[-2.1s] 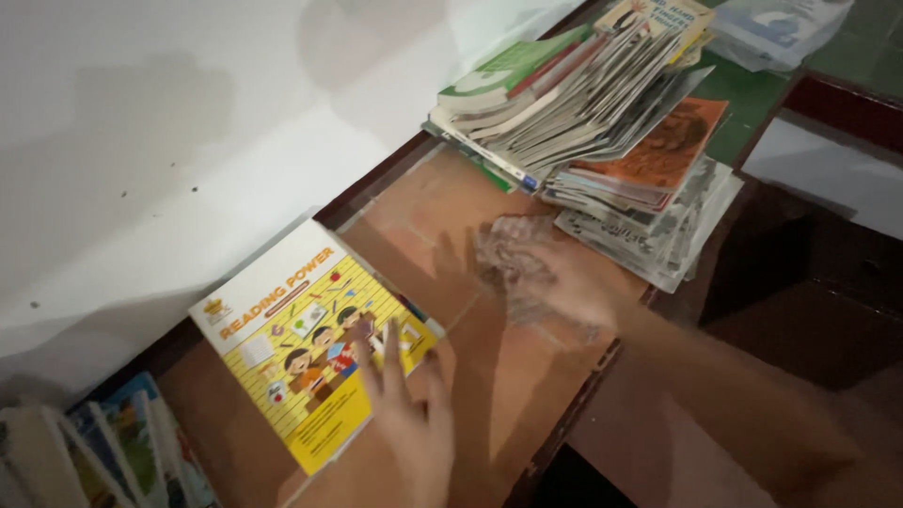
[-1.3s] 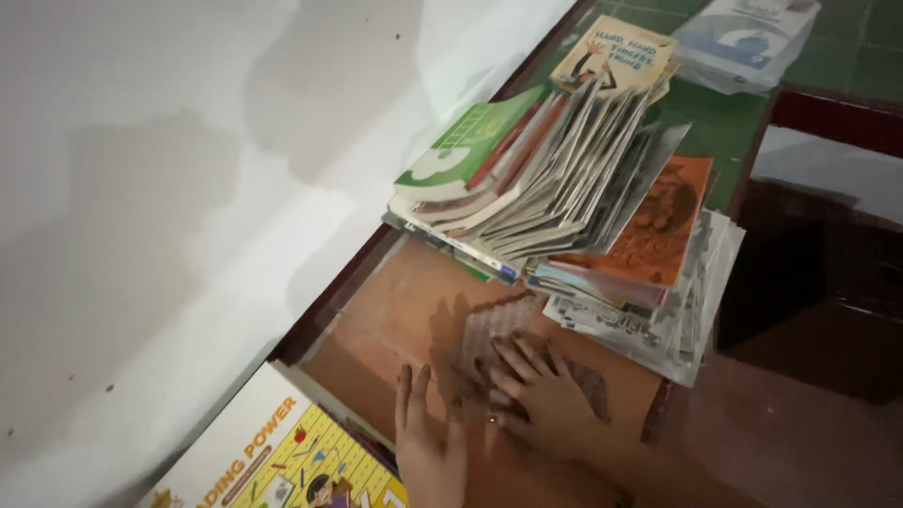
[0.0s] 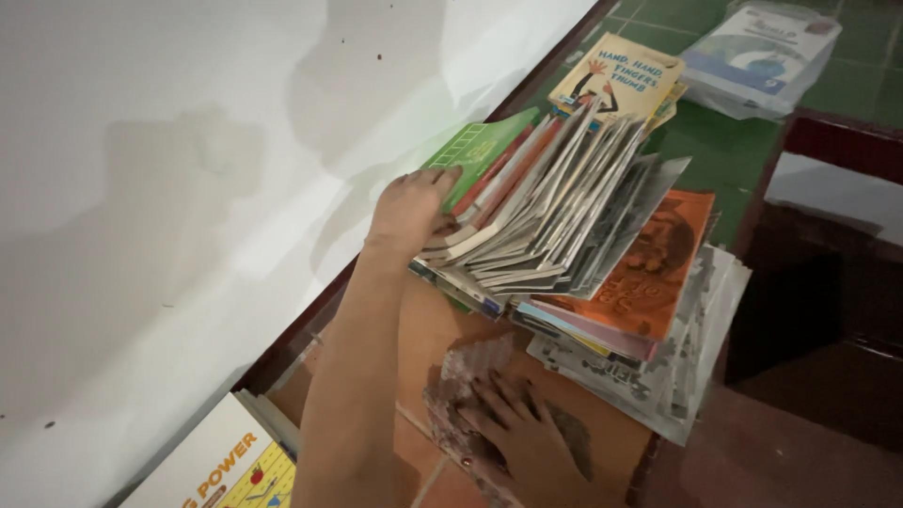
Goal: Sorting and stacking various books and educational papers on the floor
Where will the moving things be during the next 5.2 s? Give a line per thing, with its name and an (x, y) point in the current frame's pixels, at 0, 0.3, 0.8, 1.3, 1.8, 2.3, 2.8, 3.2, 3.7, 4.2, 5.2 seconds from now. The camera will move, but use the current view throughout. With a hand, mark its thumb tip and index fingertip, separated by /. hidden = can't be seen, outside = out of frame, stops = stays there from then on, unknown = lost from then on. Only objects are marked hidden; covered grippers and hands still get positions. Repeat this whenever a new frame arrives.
pink checked cloth: (487, 409) (483, 400) (491, 388) (539, 410) (597, 383) (539, 408) (526, 416) (531, 420) (524, 427) (479, 504) (533, 396)
yellow Reading Power book stack: (233, 473) (233, 473) (233, 473) (233, 473) (233, 473) outside outside outside stops
green Moving Up book: (473, 155) (466, 153) (426, 179) (486, 401) (480, 485) (483, 469) (475, 461) (478, 460) (469, 467) (442, 456) (445, 456)
left hand: (433, 219)/(454, 168) (434, 201)/(445, 159) (375, 224)/(370, 203) (434, 469)/(412, 449) outside (384, 447)/(383, 443) (354, 480)/(347, 470) outside outside (409, 503)/(345, 501) outside
right hand: (468, 459)/(458, 409) (467, 456)/(457, 407) (475, 434)/(468, 383) (571, 434)/(552, 407) (624, 426)/(608, 388) (460, 436)/(452, 388) (457, 433)/(450, 385) (453, 430)/(450, 380) (455, 411)/(462, 350) (453, 485)/(422, 441) (504, 394)/(494, 347)

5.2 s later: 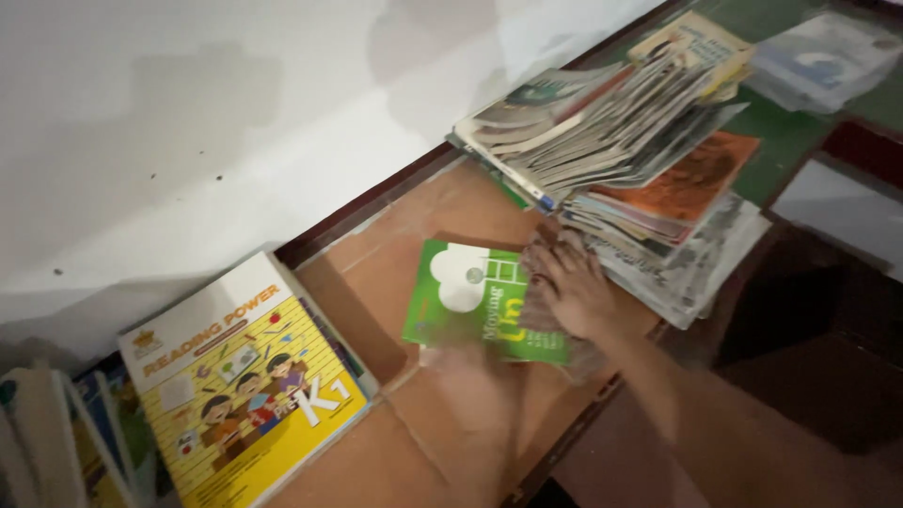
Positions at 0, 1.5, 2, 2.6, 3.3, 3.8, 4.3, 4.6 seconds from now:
pink checked cloth: (564, 289) (443, 280) (484, 268) (537, 250) (540, 262) (493, 252) (455, 247) (431, 325)
green Moving Up book: (491, 301) (472, 321) (482, 325) (477, 302) (436, 303) (457, 313) (456, 306) (456, 293)
left hand: (517, 357)/(489, 351) (492, 424)/(494, 382) (497, 419)/(498, 376) (490, 371)/(490, 346) (410, 365)/(400, 358) (441, 383)/(446, 384) (438, 382)/(440, 380) (435, 386)/(430, 375)
right hand: (540, 282)/(540, 244) (426, 307)/(404, 278) (450, 266)/(441, 233) (527, 259)/(524, 227) (551, 243)/(556, 210) (468, 272)/(458, 241) (432, 274)/(417, 245) (417, 361)/(392, 326)

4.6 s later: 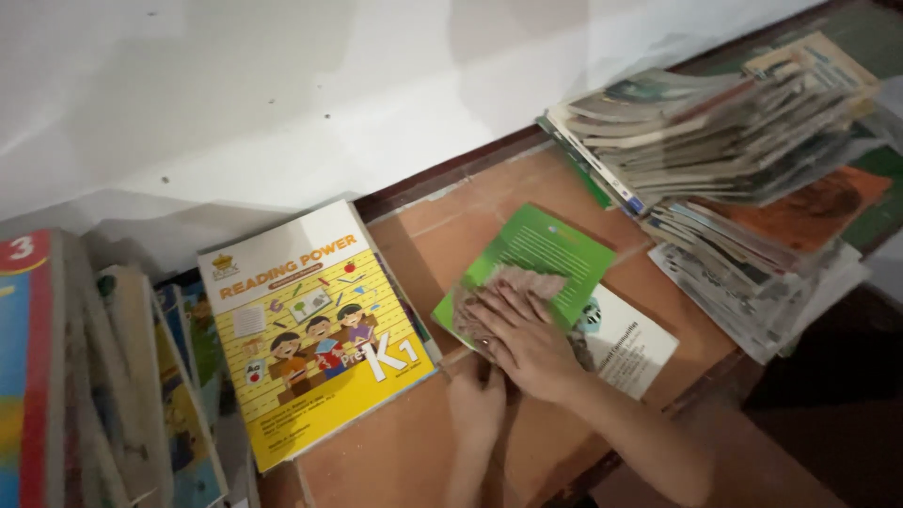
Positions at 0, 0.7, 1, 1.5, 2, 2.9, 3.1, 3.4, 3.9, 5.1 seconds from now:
pink checked cloth: (511, 308) (538, 330) (564, 321) (740, 260) (588, 346) (548, 294) (550, 294) (546, 294) (563, 303) (574, 314)
green Moving Up book: (525, 282) (529, 280) (539, 274) (600, 205) (512, 210) (307, 335) (308, 338) (297, 345) stops
white Building Resilient Communities book: (614, 339) (614, 339) (614, 339) (614, 339) (614, 339) (614, 339) (614, 339) (614, 339) (588, 339) (572, 317)
left hand: (495, 370)/(489, 358) (500, 368)/(493, 357) (541, 352)/(526, 341) (603, 338)/(592, 326) (507, 290)/(476, 261) (242, 331)/(212, 326) (238, 331)/(211, 328) (366, 322)/(342, 289) (514, 338)/(472, 306) (506, 331)/(470, 302)
right hand: (491, 341)/(472, 301) (526, 367)/(504, 328) (564, 356)/(557, 313) (707, 234)/(769, 193) (601, 305)/(598, 293) (525, 336)/(525, 290) (528, 334)/(528, 290) (528, 328)/(527, 285) (546, 344)/(539, 302) (565, 348)/(559, 304)

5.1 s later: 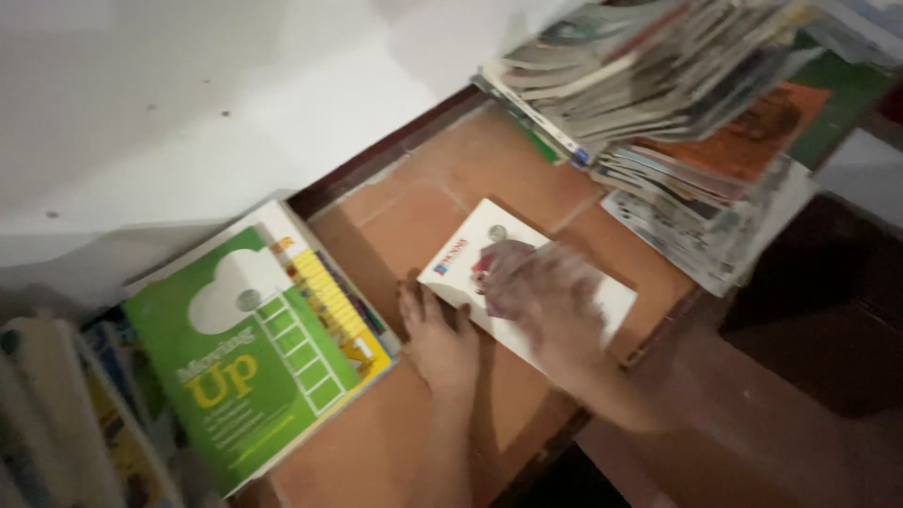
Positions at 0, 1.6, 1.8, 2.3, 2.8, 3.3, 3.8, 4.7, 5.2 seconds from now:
pink checked cloth: (533, 282) (694, 248) (599, 141) (565, 337) (529, 284) (525, 277) (523, 278) (582, 280) (582, 280)
white Building Resilient Communities book: (525, 289) (592, 303) (631, 302) (421, 251) (254, 351) (259, 336) (241, 359) stops
left hand: (467, 309)/(426, 285) (513, 278)/(489, 232) (527, 269)/(504, 231) (336, 248)/(284, 225) (169, 325)/(126, 309) (180, 328)/(141, 325) (334, 273)/(302, 236) (456, 274)/(449, 247) (457, 286)/(454, 262)
right hand: (528, 318)/(518, 274) (689, 210)/(664, 216) (638, 185)/(619, 195) (558, 271)/(548, 272) (521, 244)/(528, 232) (517, 240)/(527, 231) (520, 245)/(520, 223) (598, 79)/(614, 79) (607, 80)/(622, 94)

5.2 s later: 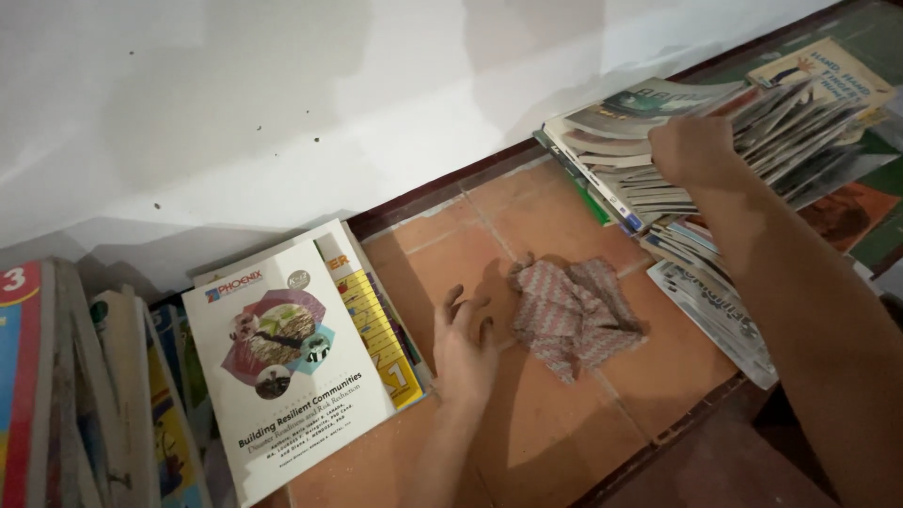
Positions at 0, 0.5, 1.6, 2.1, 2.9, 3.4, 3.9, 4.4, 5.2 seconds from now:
pink checked cloth: (573, 313) (573, 313) (573, 313) (573, 313) (573, 313) (573, 313) (631, 330) (639, 339) (656, 201)
red and orange illustrated books: (734, 102) (718, 106) (509, 294) (508, 295) (587, 305) stops
grey-green ABM book: (642, 104) (642, 104) (642, 104) (617, 116) (581, 136) (492, 292) (505, 305) (500, 309) (494, 318)
left hand: (491, 328)/(491, 304) (489, 338)/(488, 314) (493, 358)/(483, 327) (530, 358)/(501, 317) (525, 355)/(494, 315) (526, 358)/(490, 314) (515, 356)/(474, 309) (510, 354)/(474, 312) (507, 362)/(475, 316)
right hand: (657, 149)/(670, 162) (645, 146)/(658, 156) (532, 369)/(513, 347) (573, 201)/(586, 179) (577, 183)/(579, 185) (545, 364)/(535, 352) (625, 349)/(652, 293) (651, 335)/(649, 301) (735, 164)/(748, 89)

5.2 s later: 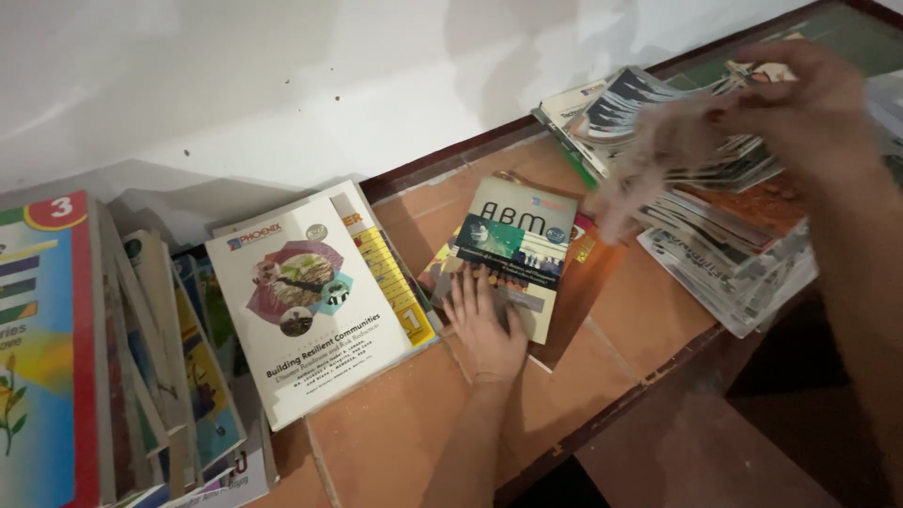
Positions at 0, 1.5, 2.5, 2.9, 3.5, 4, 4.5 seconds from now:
pink checked cloth: (656, 155) (505, 255) (490, 236) (557, 236) (590, 260) (597, 263) (599, 264)
grey-green ABM book: (508, 258) (509, 243) (507, 240) (522, 248) (519, 257) stops
left hand: (512, 310)/(485, 267) (502, 298)/(471, 264) (505, 311)/(467, 266) (518, 299)/(481, 265) (545, 348)/(513, 264) (546, 344)/(517, 277) (548, 344)/(514, 282)
right hand: (724, 125)/(738, 59) (499, 277)/(480, 244) (482, 253)/(478, 227) (538, 251)/(531, 231) (560, 273)/(556, 245) (566, 271)/(566, 246) (566, 272)/(567, 248)

